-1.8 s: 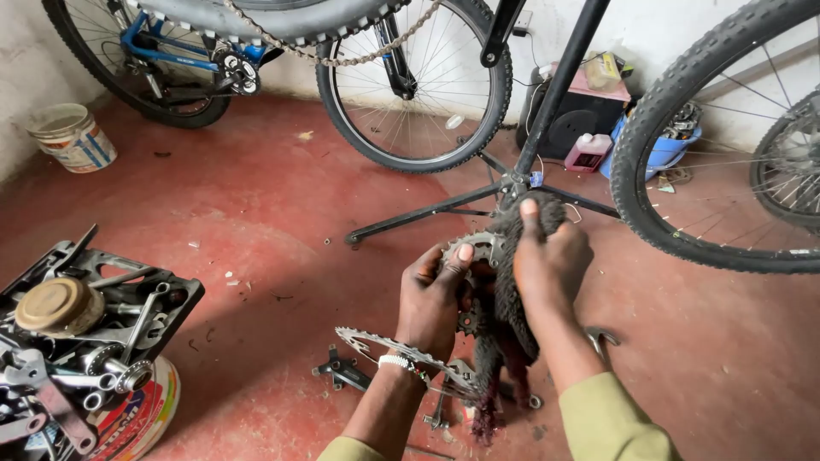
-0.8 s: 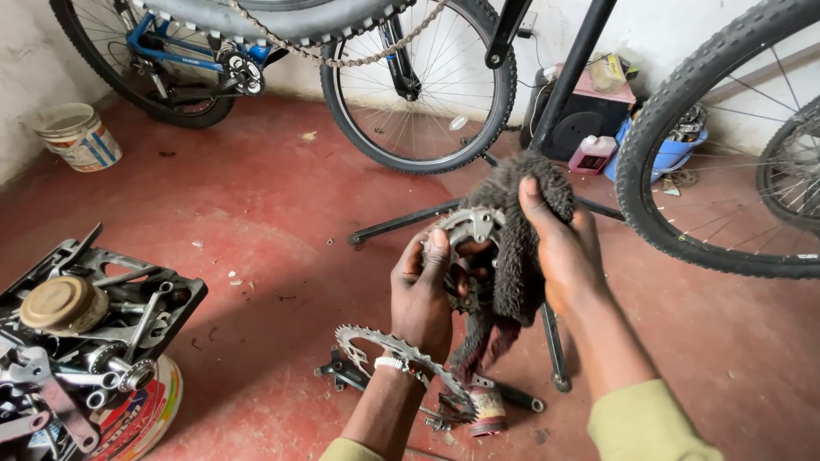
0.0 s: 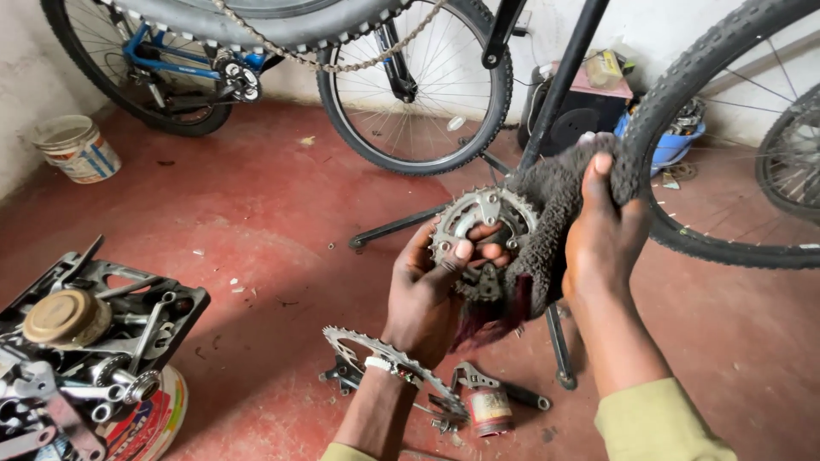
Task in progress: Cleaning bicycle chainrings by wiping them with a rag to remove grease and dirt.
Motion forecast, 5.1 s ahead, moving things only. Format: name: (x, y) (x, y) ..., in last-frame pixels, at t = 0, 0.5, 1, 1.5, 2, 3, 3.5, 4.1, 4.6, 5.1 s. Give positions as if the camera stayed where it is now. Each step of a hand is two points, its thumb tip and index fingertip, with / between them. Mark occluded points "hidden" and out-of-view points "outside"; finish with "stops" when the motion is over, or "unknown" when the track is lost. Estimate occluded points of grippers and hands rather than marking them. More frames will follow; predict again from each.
silver double chainring set: (484, 241) (478, 284) (504, 283) (477, 274) (498, 274) (469, 257) (507, 261) (494, 228) (510, 241) (550, 258)
dark grey and maroon rag: (553, 218) (497, 248) (523, 269) (515, 248) (529, 264) (499, 267) (533, 299) (541, 302) (563, 300) (604, 309)
large silver chainring: (393, 371) (395, 371) (414, 377) (391, 370) (408, 378) (400, 363) (412, 374) (433, 373) (442, 380) (463, 369)
left hand: (472, 240)/(468, 213) (477, 254)/(468, 268) (517, 278)/(510, 272) (494, 245)/(506, 248) (508, 269)/(509, 256) (473, 249)/(473, 229) (495, 262)/(496, 238) (481, 231)/(481, 208) (501, 248)/(504, 231) (549, 253)/(547, 243)
right hand: (604, 140)/(601, 156) (460, 231)/(455, 189) (563, 199)/(567, 232) (485, 268)/(474, 198) (549, 189)/(554, 227) (485, 211)/(517, 196) (562, 208)/(557, 236) (553, 244)/(534, 232) (559, 242)/(572, 232) (609, 294)/(617, 234)

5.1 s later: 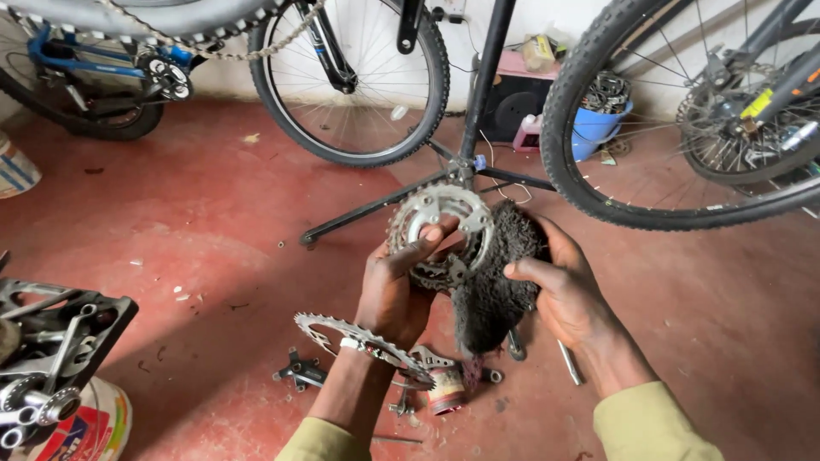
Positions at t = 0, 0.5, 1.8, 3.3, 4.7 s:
silver double chainring set: (442, 236) (473, 242) (508, 257) (509, 238) (501, 261)
dark grey and maroon rag: (497, 279) (531, 263) (581, 257) (571, 246) (542, 313)
large silver chainring: (365, 350) (409, 358) (435, 365) (425, 349) (421, 345)
left hand: (439, 231)/(440, 222) (475, 245)/(472, 230) (485, 247)/(496, 238) (485, 236)/(500, 226) (484, 233)/(499, 247)
right hand: (498, 264)/(505, 208) (512, 252)/(540, 190) (604, 213)/(590, 232) (577, 194)/(584, 196) (566, 246)/(549, 221)

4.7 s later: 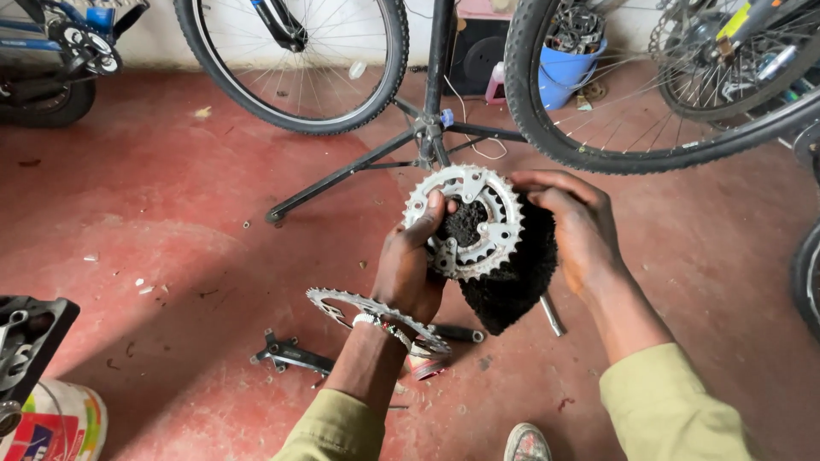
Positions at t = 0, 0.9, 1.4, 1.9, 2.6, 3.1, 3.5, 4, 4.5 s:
silver double chainring set: (463, 222) (459, 214) (444, 206) (447, 221) stops
dark grey and maroon rag: (512, 275) (516, 300) (505, 208) (483, 228) (479, 281) (488, 305) (479, 301) (485, 312) (479, 304)
large silver chainring: (378, 321) (372, 321) (377, 322) (385, 329) (396, 337) (393, 332) (400, 338) (400, 335) (406, 342)
left hand: (441, 191)/(460, 205) (443, 188)/(455, 191) (435, 200)/(449, 186) (461, 217)/(458, 218) (459, 232)/(455, 240) (469, 240)/(467, 241) (457, 241)/(466, 229) (458, 243)/(450, 229) (446, 246)/(449, 231)
right hand: (535, 198)/(516, 171) (527, 212)/(516, 198) (523, 202)/(520, 167) (472, 212)/(462, 192) (463, 229)/(463, 204) (478, 221)/(475, 192) (478, 230)/(479, 214) (469, 237)/(461, 219) (470, 228)/(469, 218)

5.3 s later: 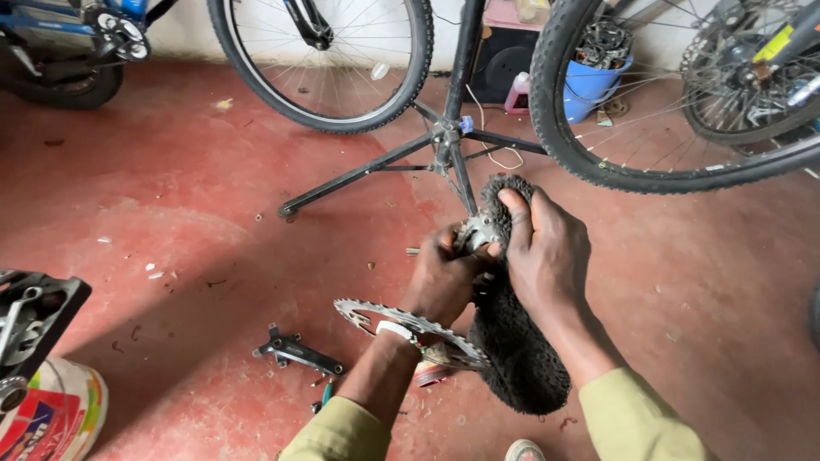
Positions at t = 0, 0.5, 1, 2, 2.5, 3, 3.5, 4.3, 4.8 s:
silver double chainring set: (478, 237) (503, 246) (478, 225) (499, 229) (498, 261) (497, 292) (524, 268) (503, 257) (527, 271)
dark grey and maroon rag: (515, 314) (526, 332) (575, 270) (531, 300) (538, 269) (503, 246) (585, 249) (552, 216) (557, 192)
large silver chainring: (411, 334) (424, 353) (369, 321) (404, 338) (408, 342) (392, 337) (421, 350) (411, 351) (406, 344)
left hand: (508, 248)/(498, 247) (518, 257)/(515, 246) (467, 210)/(474, 205) (489, 227)/(499, 218) (493, 282)/(494, 285) (499, 254)/(499, 256) (508, 243)/(519, 247) (492, 233)/(505, 233) (510, 228)/(497, 215)
right hand: (505, 193)/(522, 228) (573, 194)/(562, 238) (615, 167)/(609, 213) (633, 196)/(602, 234) (566, 148)/(628, 164) (490, 214)/(513, 206) (582, 195)/(575, 211) (549, 172)/(556, 206) (537, 167)/(559, 181)

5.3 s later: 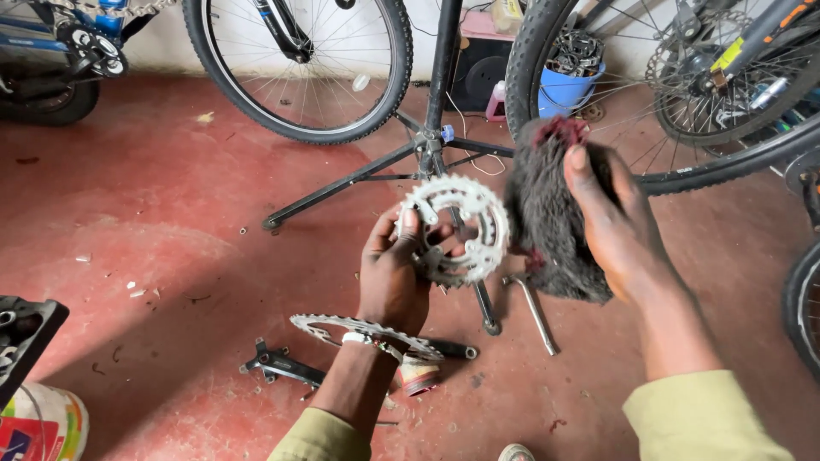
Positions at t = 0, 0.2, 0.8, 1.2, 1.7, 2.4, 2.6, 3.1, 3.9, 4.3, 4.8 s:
silver double chainring set: (452, 229) (450, 222) (487, 220) (462, 221) (459, 225) (464, 249) (468, 249) (471, 227) (482, 251) (477, 243) (480, 281)
dark grey and maroon rag: (551, 211) (524, 213) (526, 250) (520, 281) (554, 195) (512, 214) (521, 234) (563, 172) (536, 210) (546, 171) (507, 209)
large silver chainring: (366, 338) (369, 344) (375, 343) (381, 348) (390, 353) (404, 362) (412, 366) (392, 352) (401, 355) (386, 352) (389, 359)
left hand: (412, 212)/(423, 208) (412, 214)/(416, 205) (484, 252)/(483, 214) (458, 221)/(450, 221) (438, 220)/(431, 221) (477, 249)/(463, 223) (479, 254)/(467, 226) (459, 225)/(466, 208) (488, 254)/(474, 229) (479, 246)/(470, 223) (491, 281)/(488, 246)
right hand: (570, 141)/(564, 150) (482, 205)/(508, 166) (521, 193)/(546, 193) (501, 195)/(504, 208) (564, 173)/(552, 170) (494, 188)/(518, 189) (524, 188)/(531, 211) (590, 144)/(571, 129) (529, 175)/(542, 187) (534, 162)/(541, 145) (483, 193)/(516, 197)

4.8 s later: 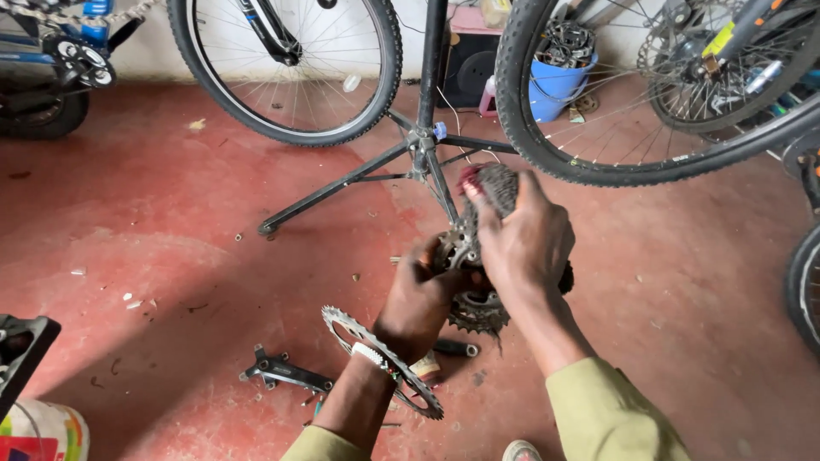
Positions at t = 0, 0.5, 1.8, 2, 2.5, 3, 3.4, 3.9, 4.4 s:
silver double chainring set: (471, 279) (496, 256) (445, 208) (450, 256) (464, 248) (468, 249) (458, 273) (498, 277) (471, 266)
dark grey and maroon rag: (497, 205) (570, 199) (503, 180) (451, 210) (500, 197) (536, 189) (471, 223) (549, 245) (518, 218)
large silver chainring: (382, 362) (391, 365) (385, 354) (370, 357) (380, 358) (374, 345) (372, 353) (405, 365) (383, 355)
left hand: (483, 279)/(479, 243) (490, 254)/(498, 226) (445, 227)/(432, 190) (458, 239)/(450, 202) (489, 270)/(484, 238) (471, 266)/(472, 246) (470, 271)/(472, 241) (499, 291)/(501, 260) (472, 269)/(463, 238)
right hand: (472, 189)/(506, 192) (589, 146)/(567, 143) (489, 169)/(501, 151) (453, 226)/(437, 152) (515, 201)/(518, 182) (518, 173)/(523, 160) (467, 211)/(487, 195) (551, 187)/(548, 204) (477, 224)/(487, 193)

